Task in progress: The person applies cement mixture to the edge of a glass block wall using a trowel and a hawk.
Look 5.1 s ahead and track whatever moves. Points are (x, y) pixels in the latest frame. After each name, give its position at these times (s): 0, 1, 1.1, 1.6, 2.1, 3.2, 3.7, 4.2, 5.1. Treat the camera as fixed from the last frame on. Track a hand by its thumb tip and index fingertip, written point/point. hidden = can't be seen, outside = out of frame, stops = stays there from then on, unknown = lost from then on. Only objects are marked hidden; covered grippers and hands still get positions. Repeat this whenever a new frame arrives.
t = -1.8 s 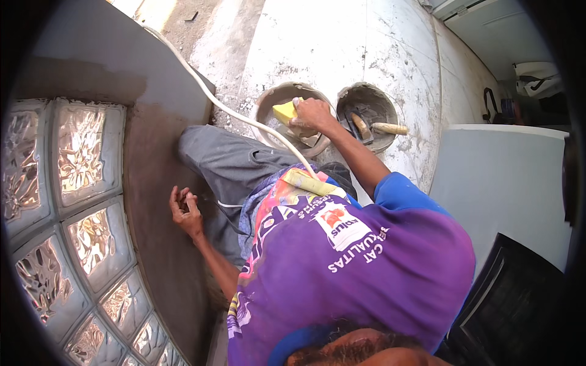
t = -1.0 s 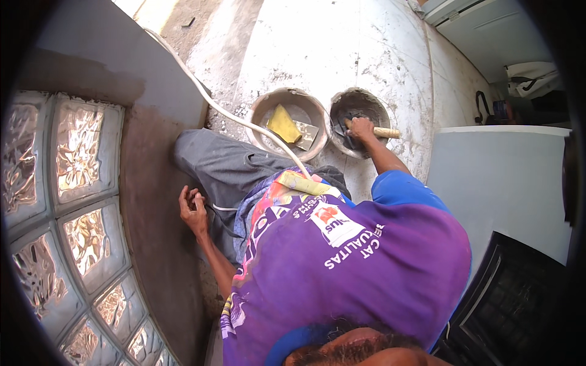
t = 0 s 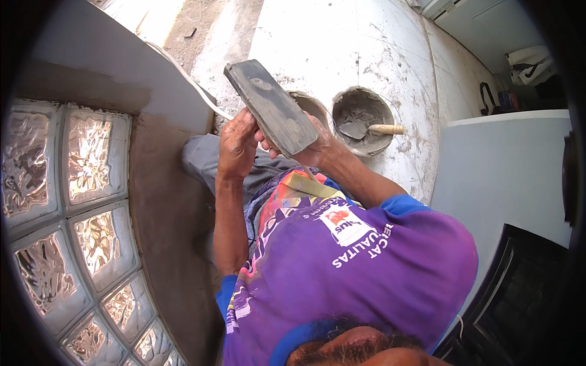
rectangular gray plastering hawk: (271, 107) (210, 129) (210, 131) (211, 136) (223, 129) (302, 91) (194, 126) (149, 182) (138, 180)
pointed trowel with wooden handle: (358, 129) (358, 114) (358, 114) (361, 124) (375, 119) (350, 72) (256, 91) (200, 65) (140, 126)
left hand: (246, 115)/(266, 110) (191, 141)/(202, 119) (191, 146)/(202, 124) (190, 151)/(203, 131) (207, 138)/(222, 124) (294, 84)/(314, 77) (199, 115)/(216, 96) (158, 188)/(168, 155) (151, 195)/(148, 171)
right hand: (290, 112)/(262, 120) (373, 120)/(376, 121) (371, 118)/(376, 120) (371, 132)/(375, 133) (397, 135)/(393, 139) (392, 121)/(378, 111) (300, 107)/(303, 95) (288, 108)/(269, 94) (233, 101)/(219, 84)

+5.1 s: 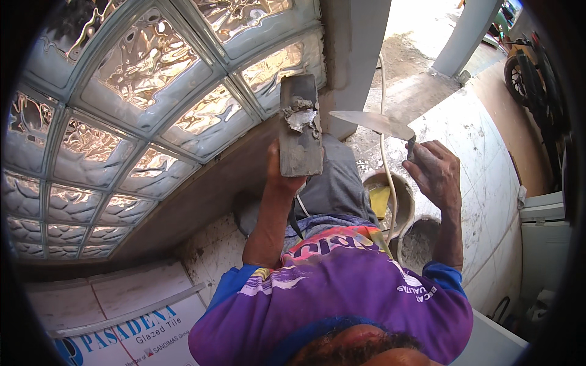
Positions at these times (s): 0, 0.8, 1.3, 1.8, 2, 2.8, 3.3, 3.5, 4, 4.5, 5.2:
rectangular gray plastering hawk: (300, 125) (295, 140) (282, 156) (288, 159) (289, 153) (291, 148) (292, 157) (291, 161) (268, 179) (278, 173) (282, 175)
pointed trowel with wooden handle: (385, 125) (377, 101) (342, 72) (341, 77) (345, 94) (337, 135) (336, 125) (354, 90) (323, 79) (327, 92) (334, 99)
left hand: (289, 142)/(299, 125) (272, 149)/(294, 134) (263, 166)/(282, 147) (269, 168)/(287, 150) (271, 159)/(289, 142) (283, 164)/(290, 142) (290, 170)/(287, 151) (275, 174)/(288, 155) (250, 185)/(268, 165) (264, 184)/(280, 162) (276, 181)/(283, 163)
right hand: (407, 165)/(412, 148) (376, 147)/(384, 142) (328, 111)/(338, 115) (327, 117)/(335, 121) (338, 138)/(348, 142) (369, 171)/(386, 166) (370, 163)/(380, 155) (351, 141)/(360, 134) (301, 117)/(313, 119) (311, 125)/(320, 125) (318, 130)/(326, 132)

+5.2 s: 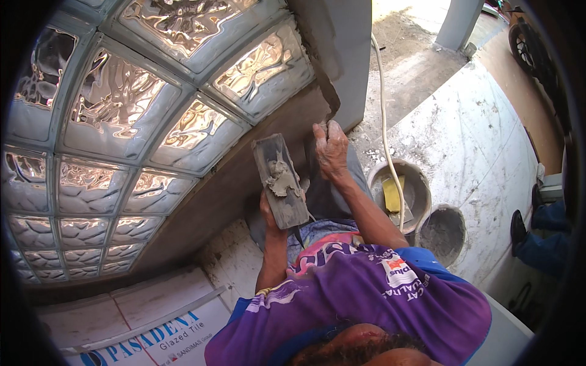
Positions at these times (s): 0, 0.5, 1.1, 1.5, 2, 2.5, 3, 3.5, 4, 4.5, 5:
rectangular gray plastering hawk: (281, 181) (285, 180) (287, 180) (286, 180) (288, 178) (287, 178) (284, 186) (290, 186) (298, 182) (291, 184) (281, 190)
pointed trowel with wooden handle: (328, 91) (327, 77) (326, 77) (331, 87) (330, 69) (336, 88) (370, 77) (345, 54) (344, 62) (389, 36) (348, 96)
left hand: (275, 188)/(282, 168) (269, 189)/(283, 170) (270, 191)/(282, 172) (271, 191)/(283, 171) (281, 190)/(284, 171) (271, 185)/(287, 165) (268, 193)/(283, 175) (275, 196)/(289, 179) (282, 192)/(295, 175) (270, 191)/(290, 174) (265, 202)/(283, 179)
right hand: (315, 128)/(324, 129) (315, 118)/(325, 121) (316, 117)/(327, 124) (323, 127)/(333, 134) (320, 109)/(331, 116) (333, 134)/(344, 138) (404, 104)/(414, 99) (382, 72)/(392, 66) (381, 78)/(390, 71) (416, 79)/(412, 76) (331, 139)/(336, 139)

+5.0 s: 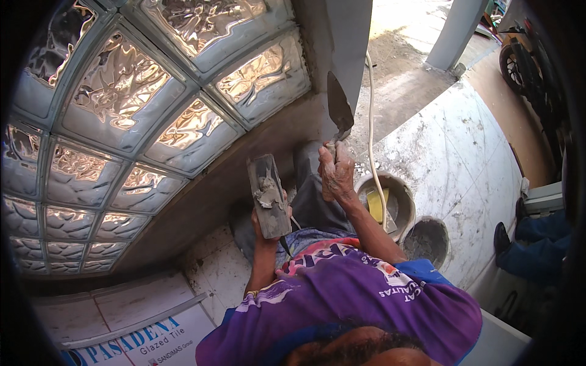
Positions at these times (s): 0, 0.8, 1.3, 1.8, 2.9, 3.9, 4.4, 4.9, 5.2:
rectangular gray plastering hawk: (269, 196) (276, 193) (275, 192) (272, 172) (279, 188) (281, 193) stops
pointed trowel with wooden handle: (340, 108) (328, 109) (328, 102) (332, 139) (335, 111) (330, 114) (330, 112) (351, 102) (352, 94)
left hand: (253, 207)/(272, 185) (261, 198)/(276, 182) (262, 198)/(277, 180) (258, 183)/(273, 167) (264, 197)/(276, 180) (279, 203)/(279, 188) (279, 202)/(280, 189) (276, 205)/(282, 191) (273, 207)/(280, 197)
right hand: (321, 148)/(325, 148) (317, 145)/(327, 148) (316, 140)/(326, 145) (354, 189)/(368, 183) (327, 157)/(339, 150) (320, 152)/(329, 159) (321, 147)/(330, 157) (356, 145)/(362, 154) (380, 127)/(392, 127)

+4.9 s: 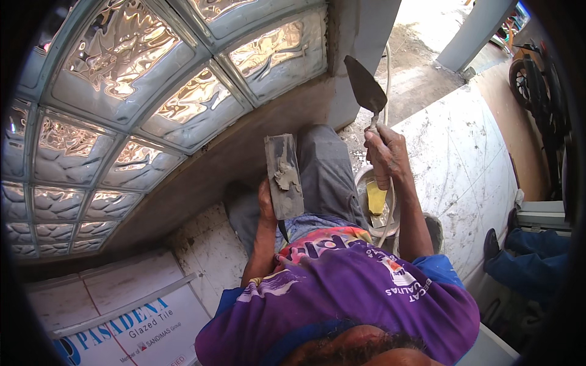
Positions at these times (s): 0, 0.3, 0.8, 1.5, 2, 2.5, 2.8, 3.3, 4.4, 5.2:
rectangular gray plastering hawk: (284, 177) (282, 180) (283, 186) (295, 181) (293, 182) (296, 180) (296, 182) (287, 183) (286, 183) (281, 185)
pointed trowel with wooden handle: (367, 90) (369, 81) (361, 74) (354, 69) (369, 64) (374, 78) (358, 71) (343, 65) (351, 59) (342, 64)
left hand: (278, 189)/(284, 174) (274, 190)/(281, 180) (288, 199)/(284, 187) (298, 198)/(294, 180) (297, 198)/(291, 183) (290, 192)/(291, 180) (300, 199)/(289, 184) (286, 200)/(277, 186) stops
right hand: (368, 133)/(372, 144) (395, 119)/(405, 120) (388, 97)/(393, 93) (384, 87)/(390, 84) (404, 81)/(408, 80) (417, 80)/(412, 69) (411, 68)/(395, 57) (389, 53)/(383, 48) (392, 44)/(391, 41) (383, 51)/(382, 51)

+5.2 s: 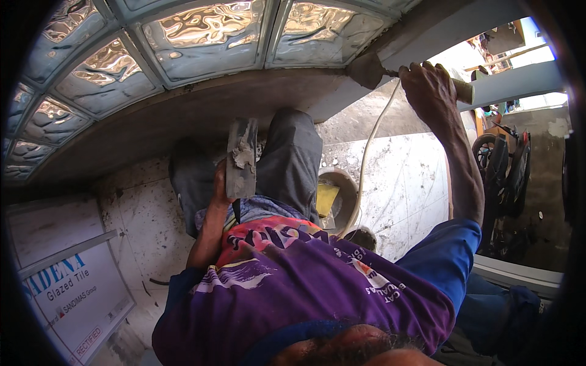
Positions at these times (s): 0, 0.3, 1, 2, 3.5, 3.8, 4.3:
rectangular gray plastering hawk: (242, 157) (241, 158) (246, 158) (245, 158) (298, 124) (285, 136) (279, 136)
pointed trowel with wooden handle: (368, 70) (369, 66) (412, 63) (434, 31) (413, 95) (424, 51) (431, 38)
left hand: (241, 170)/(241, 157) (240, 171)/(239, 157) (244, 173)/(244, 158) (240, 171)/(241, 159) (266, 130)/(299, 120) (272, 142)/(283, 130) (268, 142)/(282, 130)
right hand: (410, 81)/(409, 80) (412, 76)/(412, 76) (462, 88)/(459, 81) (501, 75)/(500, 61) (470, 124)/(465, 104) (473, 83)/(469, 64) (481, 59)/(478, 47)

